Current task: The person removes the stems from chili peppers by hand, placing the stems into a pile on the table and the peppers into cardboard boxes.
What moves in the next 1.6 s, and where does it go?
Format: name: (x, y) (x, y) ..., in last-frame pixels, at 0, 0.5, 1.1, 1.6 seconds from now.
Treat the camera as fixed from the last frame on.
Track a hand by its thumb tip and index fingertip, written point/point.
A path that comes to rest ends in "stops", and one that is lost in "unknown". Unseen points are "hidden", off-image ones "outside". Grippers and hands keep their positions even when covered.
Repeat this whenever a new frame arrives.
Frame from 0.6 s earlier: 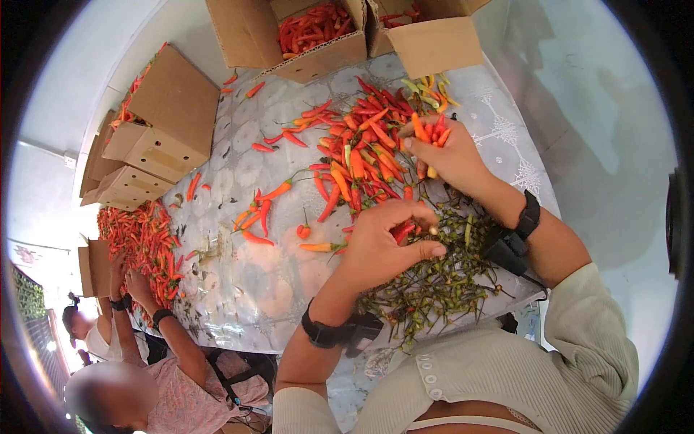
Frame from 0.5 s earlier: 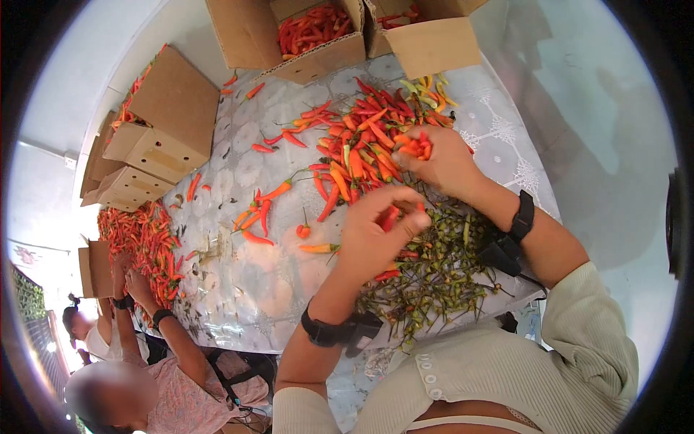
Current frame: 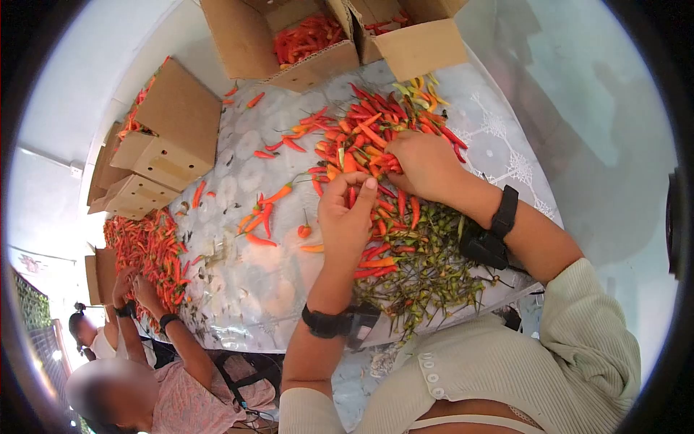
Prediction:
small bunch of red chili peppers: (352, 196) (343, 195) (332, 193) (350, 198)
left hand: (371, 178)/(368, 180) (361, 174)/(355, 173) (349, 172)/(349, 173) (372, 181)/(367, 184)
right hand: (396, 175)/(399, 157) (397, 175)/(396, 155) (386, 178)/(382, 159) (376, 174)/(386, 165)

